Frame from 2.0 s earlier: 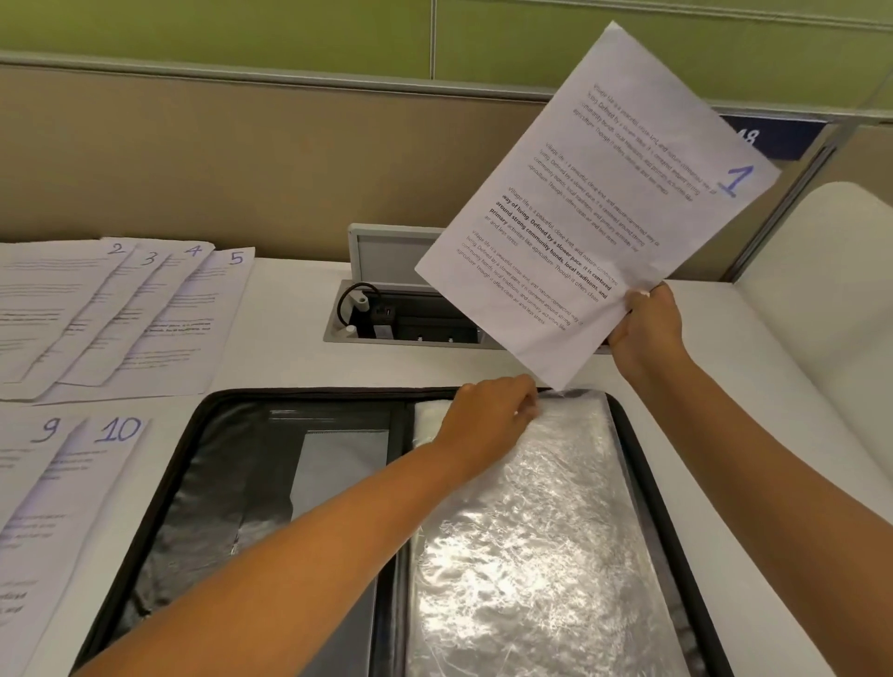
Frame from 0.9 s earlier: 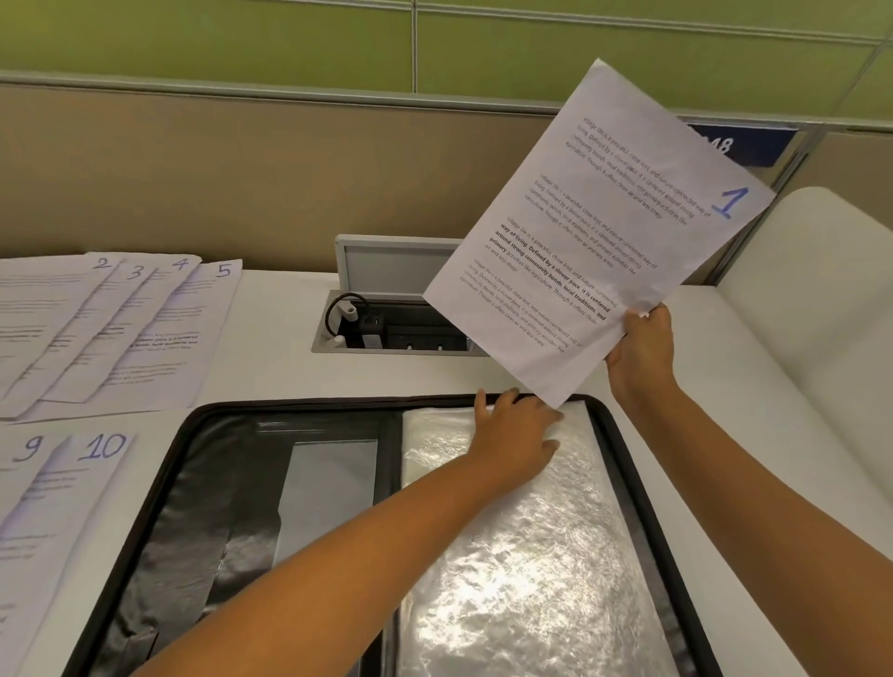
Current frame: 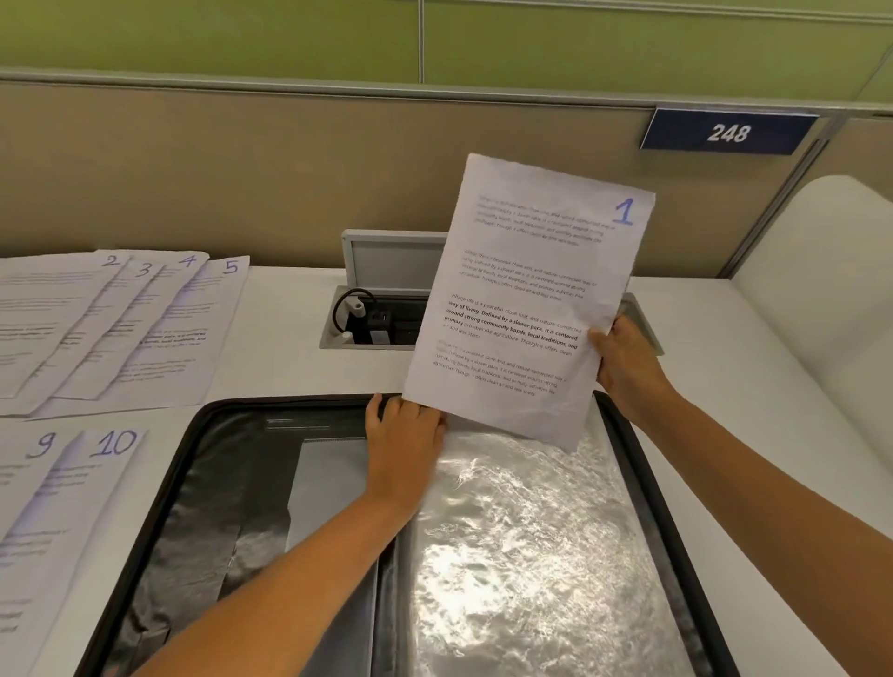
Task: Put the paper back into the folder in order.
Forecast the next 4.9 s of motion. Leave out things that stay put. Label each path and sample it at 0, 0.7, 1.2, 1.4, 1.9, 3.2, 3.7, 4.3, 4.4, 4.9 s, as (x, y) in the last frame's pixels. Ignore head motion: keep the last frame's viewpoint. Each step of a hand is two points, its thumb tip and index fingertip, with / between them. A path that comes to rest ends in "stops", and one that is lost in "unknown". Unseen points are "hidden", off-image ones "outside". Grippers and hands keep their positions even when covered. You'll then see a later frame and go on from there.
printed sheet numbered 1: (530, 300) (527, 301) (501, 368) (510, 401) (507, 414) (509, 485) (506, 535) (508, 540) (508, 540) (542, 525)
clear plastic sleeve: (534, 553) (537, 554) (537, 553) (536, 551) (531, 539) (519, 540) (519, 550) (523, 550) (523, 550) (541, 532)
left hand: (432, 429)/(437, 420) (431, 419)/(434, 416) (416, 407)/(415, 382) (410, 404)/(405, 378) (419, 412)/(421, 393) (414, 402)/(414, 393) (428, 404)/(429, 379) (444, 416)/(444, 391) (450, 416)/(448, 392) (447, 413)/(443, 382)
right hand: (588, 328)/(583, 308) (573, 332)/(570, 309) (554, 376)/(545, 351) (562, 399)/(550, 377) (582, 337)/(586, 333) (493, 340)/(474, 347) (491, 393)/(477, 400) (562, 386)/(563, 415) (573, 384)/(575, 419) (587, 376)/(573, 368)

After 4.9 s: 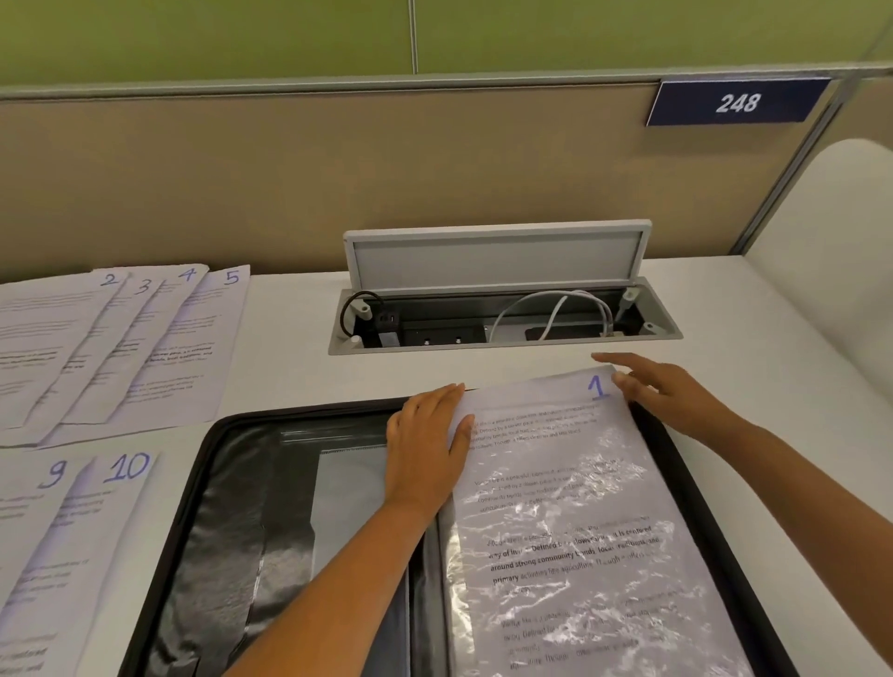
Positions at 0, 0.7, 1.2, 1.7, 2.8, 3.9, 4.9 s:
printed sheet numbered 1: (575, 523) (567, 513) (571, 553) (576, 581) (577, 595) (500, 665) outside
clear plastic sleeve: (575, 530) (567, 522) (570, 546) (572, 560) (576, 582) (501, 649) outside
left hand: (468, 414)/(459, 382) (520, 368)/(524, 357) (541, 392)/(531, 407) (553, 417)/(510, 429) (515, 585)/(496, 492) outside/(230, 584) (114, 662)/(94, 593)
right hand: (612, 367)/(593, 358) (645, 342)/(605, 327) (633, 341)/(597, 344) (609, 346)/(586, 338) (665, 471)/(615, 478) (620, 641)/(544, 595) outside/(291, 661)

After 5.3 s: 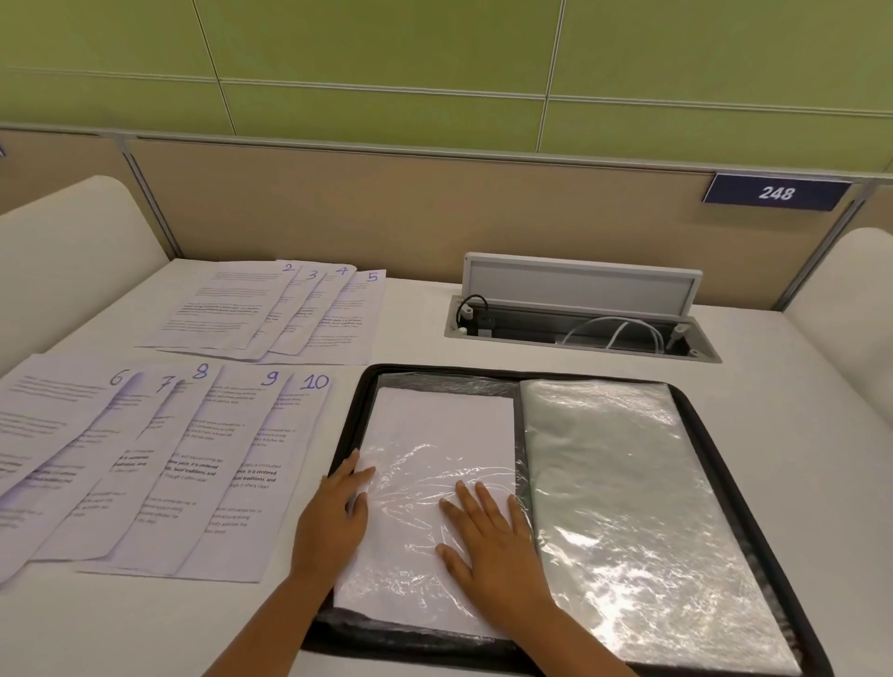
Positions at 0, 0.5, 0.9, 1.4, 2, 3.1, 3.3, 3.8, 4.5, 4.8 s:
printed sheet numbered 2: (223, 304) (223, 304) (223, 304) (223, 304) (223, 304) (231, 305) (232, 304) (285, 290) (446, 423) (477, 461)
left hand: (365, 494)/(372, 463) (396, 490)/(398, 463) (410, 515)/(414, 488) (395, 521)/(406, 484) (193, 391)/(199, 362) (196, 366)/(207, 338) (193, 364)/(199, 333) (241, 337)/(241, 302) (411, 555)/(427, 490) (471, 603)/(485, 560)
right hand: (441, 543)/(443, 516) (443, 540)/(447, 510) (444, 537)/(449, 502) (395, 491)/(412, 451) (400, 449)/(426, 419) (398, 444)/(425, 420) (400, 446)/(426, 422) (398, 446)/(423, 422) (514, 428)/(482, 436) (525, 476)/(514, 471)

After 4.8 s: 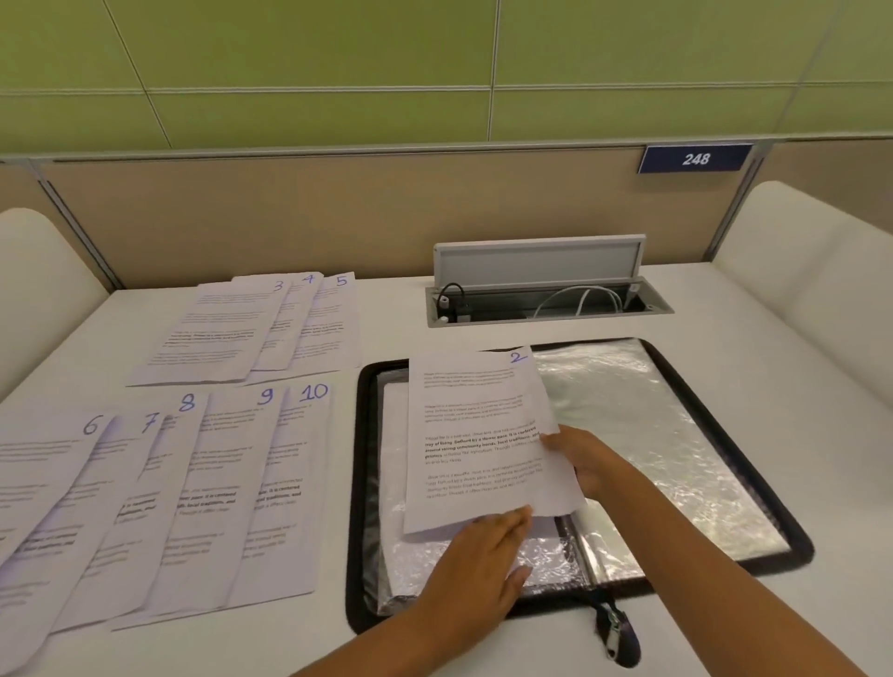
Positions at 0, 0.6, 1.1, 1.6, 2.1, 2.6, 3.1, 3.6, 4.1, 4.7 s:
printed sheet numbered 2: (483, 438) (626, 369) (654, 297) (641, 285) (610, 263) (578, 225) (559, 247) (575, 267) (597, 262) (566, 292)
clear plastic sleeve: (656, 447) (656, 447) (656, 447) (617, 450) stops
left hand: (531, 555)/(528, 518) (503, 496)/(513, 492) (551, 401)/(537, 375) (537, 373)/(536, 361) (532, 361)/(536, 359) (554, 357)/(553, 362) (561, 360)/(562, 359) (541, 350)/(544, 352) (541, 348)/(540, 352) (533, 348)/(535, 353)
right hand: (540, 440)/(527, 438) (642, 414)/(637, 391) (651, 356)/(658, 324) (638, 340)/(644, 309) (608, 311)/(615, 290) (575, 291)/(580, 267) (577, 299)/(577, 277) (612, 299)/(599, 286) (623, 301)/(611, 291) (613, 314)/(603, 299)

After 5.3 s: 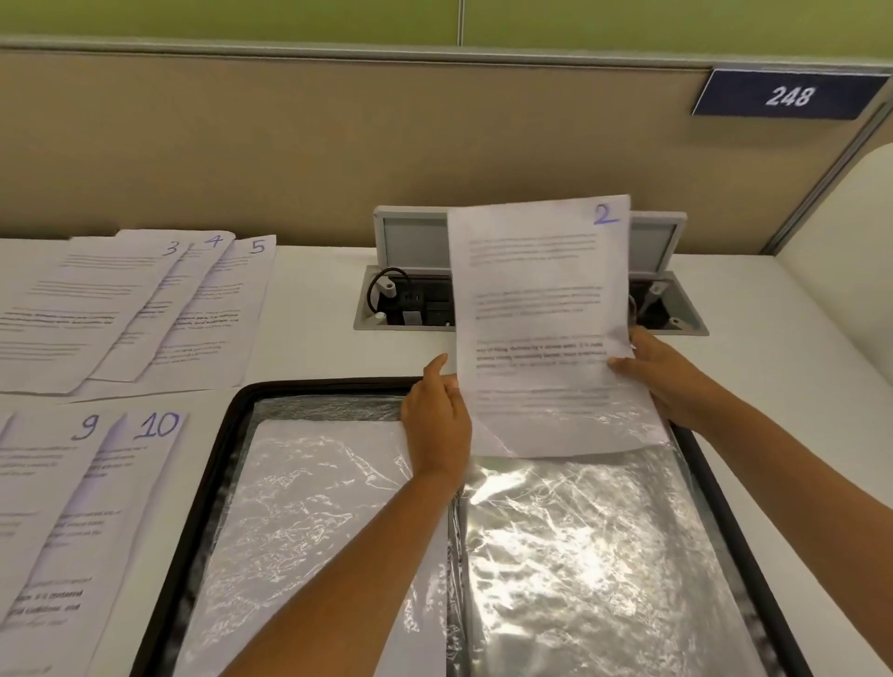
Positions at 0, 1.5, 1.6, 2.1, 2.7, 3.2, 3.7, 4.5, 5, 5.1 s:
printed sheet numbered 2: (547, 332) (527, 364) (527, 364) (526, 364) (534, 369) (545, 405) (558, 417) (553, 449) (575, 527) (579, 533)
clear plastic sleeve: (589, 537) (580, 535) (580, 535) (581, 539) (594, 528) (580, 529) (587, 530) (576, 525) (587, 551) (587, 551)
left hand: (449, 381)/(444, 354) (441, 374)/(445, 386) (440, 374)/(444, 386) (439, 376)/(446, 383) (451, 383)/(455, 390) (561, 420)/(534, 364) (491, 374)/(468, 338) (437, 375)/(423, 345) (438, 382)/(415, 352) (439, 407)/(415, 370)
right hand: (609, 364)/(596, 340) (651, 340)/(595, 378) (649, 345)/(595, 388) (630, 365)/(629, 416) (616, 322)/(618, 360) (619, 340)/(630, 374) (618, 330)/(619, 373) (447, 333)/(462, 311) (455, 395)/(472, 361) (458, 404)/(476, 370)

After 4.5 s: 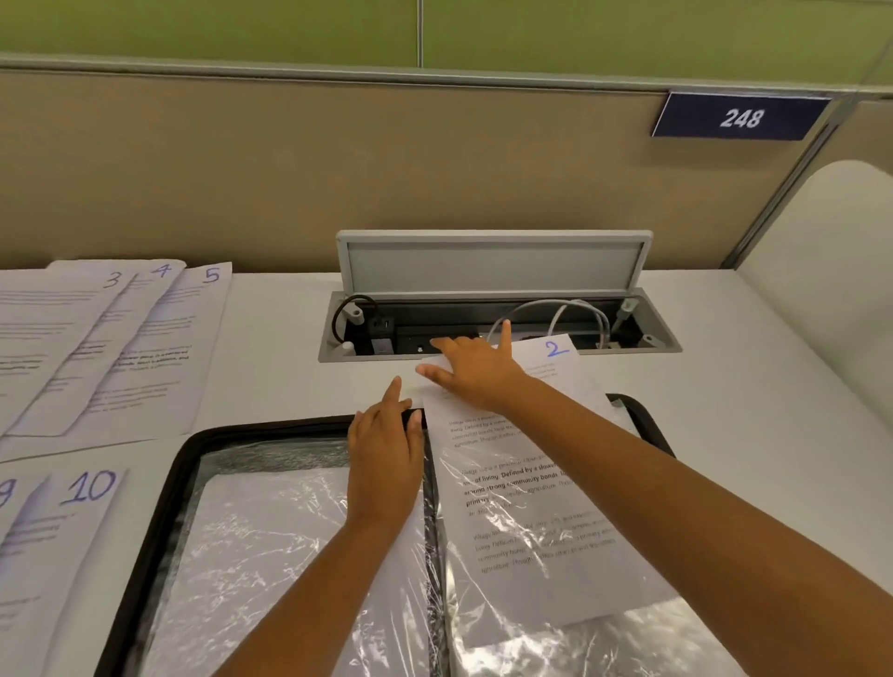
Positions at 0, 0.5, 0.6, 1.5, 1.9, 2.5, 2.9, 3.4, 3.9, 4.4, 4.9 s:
printed sheet numbered 2: (537, 482) (566, 569) (570, 577) (585, 625) (594, 641) (594, 641) (594, 641) (594, 641) (594, 641) (609, 647) (601, 657)
clear plastic sleeve: (565, 561) (578, 591) (578, 591) (578, 591) (578, 591) (578, 591) (578, 591) (578, 591) (600, 607) (603, 614) (599, 646)
left hand: (410, 409)/(395, 377) (412, 419)/(385, 387) (414, 448)/(386, 407) (374, 549)/(369, 510) (373, 549)/(366, 503) outside/(338, 620) outside/(259, 635) outside/(261, 641) outside/(259, 654) stops
right hand: (419, 363)/(435, 337) (431, 432)/(447, 392) (434, 442)/(452, 402) (497, 440)/(527, 430) (530, 455)/(545, 434) (579, 656)/(573, 544) (688, 633)/(701, 561) outside outside outside/(737, 673) outside/(731, 660)

